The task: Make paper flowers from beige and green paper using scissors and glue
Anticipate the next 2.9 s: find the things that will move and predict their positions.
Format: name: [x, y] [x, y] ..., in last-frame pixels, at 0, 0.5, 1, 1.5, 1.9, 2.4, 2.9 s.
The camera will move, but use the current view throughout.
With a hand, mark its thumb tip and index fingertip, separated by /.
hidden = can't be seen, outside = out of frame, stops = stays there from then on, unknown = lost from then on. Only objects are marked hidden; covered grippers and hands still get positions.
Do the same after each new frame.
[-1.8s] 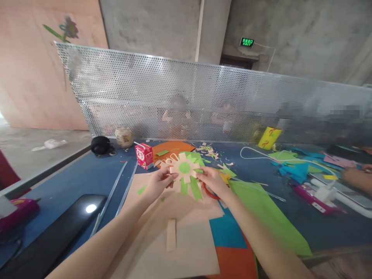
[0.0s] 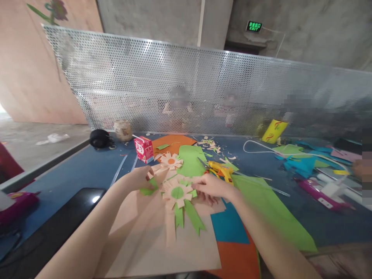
red and yellow handled scissors: [205, 168] [205, 168] [205, 168] [208, 174] [210, 177] [211, 175] [212, 172]
small green paper piece: [149, 187] [154, 168] [181, 174] [188, 171] [180, 166] [172, 160] [170, 158]
left hand: [153, 185]/[154, 177] [159, 172]/[155, 172] [184, 180]/[176, 182] [179, 169]/[179, 169] [178, 172]/[173, 177] [171, 166]/[168, 167] [171, 163]/[169, 164]
right hand: [192, 186]/[200, 196] [193, 178]/[198, 183] [189, 180]/[195, 184] [192, 174]/[197, 179] [207, 173]/[210, 177] [219, 183]/[220, 180] [221, 180]/[221, 180]

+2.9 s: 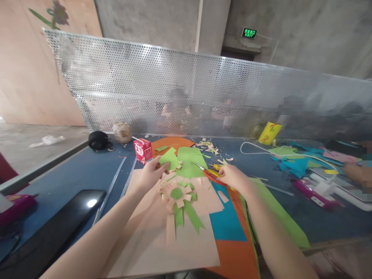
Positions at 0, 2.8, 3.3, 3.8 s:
red and yellow handled scissors: [210, 173] [191, 177] [192, 176] hidden
right hand: [219, 180]/[218, 180] [192, 186]/[198, 189] [191, 188]/[198, 189] unknown

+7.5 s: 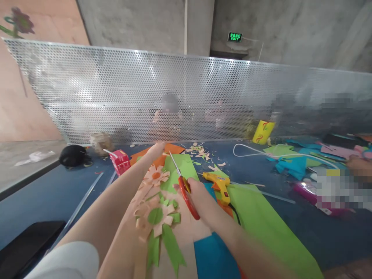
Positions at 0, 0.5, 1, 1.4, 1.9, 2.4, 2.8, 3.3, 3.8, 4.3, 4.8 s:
red and yellow handled scissors: [181, 179] [182, 177] [179, 179] [187, 169] [184, 170] [185, 169] [190, 168] stops
left hand: [166, 149]/[169, 144] [171, 155]/[169, 154] [170, 146]/[168, 143] [192, 157]/[198, 149] [194, 157]/[201, 156] [174, 153]/[178, 153] [158, 195]/[166, 182] [161, 190]/[171, 176] [160, 197]/[172, 177] [163, 188]/[169, 171] [175, 191]/[184, 177]
right hand: [175, 187]/[185, 192] [176, 185]/[187, 191] [172, 189]/[184, 192] [180, 181]/[188, 185] [178, 181]/[187, 184] [180, 180]/[189, 185] [185, 177]/[194, 183] stops

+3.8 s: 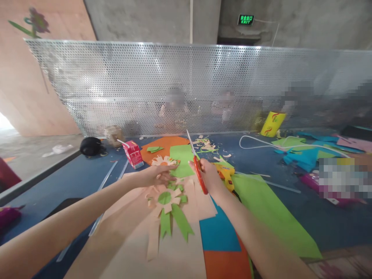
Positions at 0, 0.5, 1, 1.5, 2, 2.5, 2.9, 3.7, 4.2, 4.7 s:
red and yellow handled scissors: [195, 157] [196, 157] [196, 157] [188, 164] [183, 168] stops
left hand: [168, 183]/[178, 166] [171, 175]/[176, 161] [181, 179]/[190, 166] [177, 179]/[187, 163] [170, 180]/[177, 158] [171, 179]/[174, 155] [168, 176]/[173, 161] [172, 177]/[171, 166] [172, 177]/[173, 159] [171, 178]/[172, 162]
right hand: [191, 165]/[200, 172] [190, 164]/[200, 171] [191, 164]/[199, 171] [183, 169]/[192, 177] [182, 175]/[190, 181] [182, 175]/[189, 181] [182, 175]/[188, 180] stops

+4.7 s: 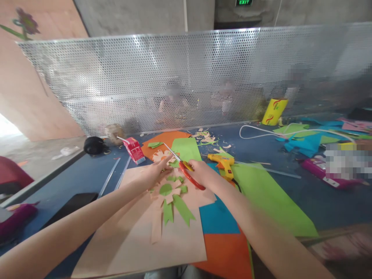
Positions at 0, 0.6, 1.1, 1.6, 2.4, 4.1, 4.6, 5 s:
red and yellow handled scissors: [180, 161] [180, 161] [184, 154] [200, 145] hidden [207, 139] [209, 140] [210, 142]
green paper sheet: [186, 150] [186, 150] [186, 150] [186, 150] [186, 150] [186, 151] [184, 143] [159, 118]
left hand: [171, 171]/[172, 155] [172, 169]/[166, 152] [182, 145]/[177, 139] [209, 135]/[209, 128] [179, 153]/[184, 147] [180, 139]/[179, 139] [179, 132]/[179, 133] [157, 125]/[160, 123]
right hand: [179, 169]/[188, 173] [179, 169]/[187, 172] [182, 160]/[187, 165] [194, 150]/[197, 155] unknown

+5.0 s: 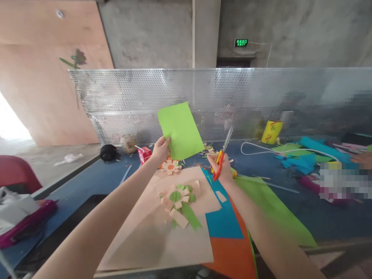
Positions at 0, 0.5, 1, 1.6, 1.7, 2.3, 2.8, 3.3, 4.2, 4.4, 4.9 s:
red and yellow handled scissors: [216, 153] [217, 156] [206, 159] [201, 163] [201, 163] [201, 167] [207, 160] [206, 159] [199, 163] [199, 164] [204, 160]
green paper sheet: [181, 131] [169, 163] [160, 176] [152, 187] [152, 187] [153, 198] [168, 179] [167, 187] [156, 190] [157, 189] [159, 186]
left hand: [172, 137]/[173, 135] [167, 158]/[167, 152] [166, 166]/[162, 155] [177, 175]/[182, 164] [177, 175]/[182, 165] [180, 177]/[184, 174] [188, 193]/[194, 194] outside [178, 179]/[183, 167] [178, 179]/[185, 168] [175, 176]/[178, 161]

